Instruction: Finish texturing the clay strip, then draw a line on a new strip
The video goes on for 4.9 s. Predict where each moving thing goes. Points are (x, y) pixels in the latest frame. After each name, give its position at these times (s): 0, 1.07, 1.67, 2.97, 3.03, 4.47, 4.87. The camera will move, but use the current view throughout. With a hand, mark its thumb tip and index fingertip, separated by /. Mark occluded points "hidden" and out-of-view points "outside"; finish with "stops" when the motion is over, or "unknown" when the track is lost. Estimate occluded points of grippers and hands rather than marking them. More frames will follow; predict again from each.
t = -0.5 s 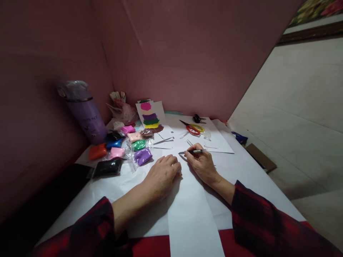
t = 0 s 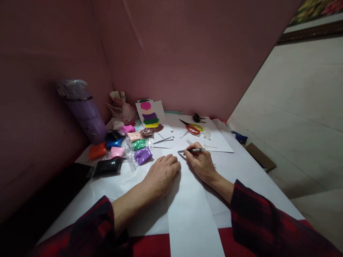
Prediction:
black and grey pen: (192, 151) (192, 152) (194, 156) (198, 168) (198, 169) (200, 188) (202, 192)
left hand: (178, 169)/(178, 172) (172, 168)/(178, 171) (172, 165)/(177, 168) stops
right hand: (185, 150)/(188, 153) (185, 152)/(189, 155) (187, 156)/(190, 159) (189, 168)/(193, 171) (190, 168)/(194, 172) (193, 187)/(194, 190) (194, 190)/(195, 194)

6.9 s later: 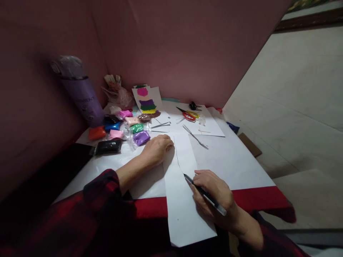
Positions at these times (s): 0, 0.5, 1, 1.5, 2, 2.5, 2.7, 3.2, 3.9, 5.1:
black and grey pen: (203, 192) (207, 200) (209, 211) (213, 227) (212, 239) (203, 241) (200, 239) (200, 245) hidden (188, 137)
right hand: (197, 186)/(193, 189) (201, 193)/(197, 197) (200, 200)/(198, 207) (203, 211)/(201, 221) (205, 224)/(203, 235) (205, 238)/(203, 255) (204, 240)/outside (203, 245)/outside unknown

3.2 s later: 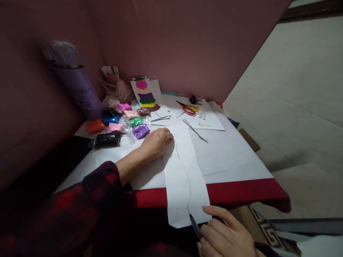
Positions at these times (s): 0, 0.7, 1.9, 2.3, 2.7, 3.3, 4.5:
black and grey pen: (198, 232) hidden (188, 130) (188, 131) (188, 132) (189, 132) (189, 134)

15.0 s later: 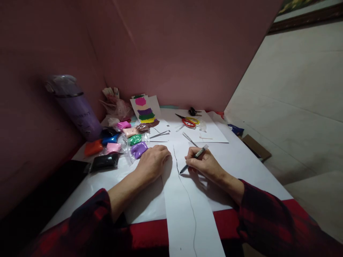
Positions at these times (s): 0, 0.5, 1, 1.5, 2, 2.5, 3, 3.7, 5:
black and grey pen: (193, 159) (193, 161) (194, 161) (194, 160) (194, 161) (194, 162) (195, 163) (195, 164) (210, 177)
right hand: (186, 161)/(191, 164) (186, 163)/(191, 167) (186, 162)/(192, 167) (187, 162)/(191, 166) (187, 163)/(192, 167) (188, 165)/(193, 169) (188, 166)/(193, 169) (189, 167)/(193, 170) (198, 173)/(202, 181)

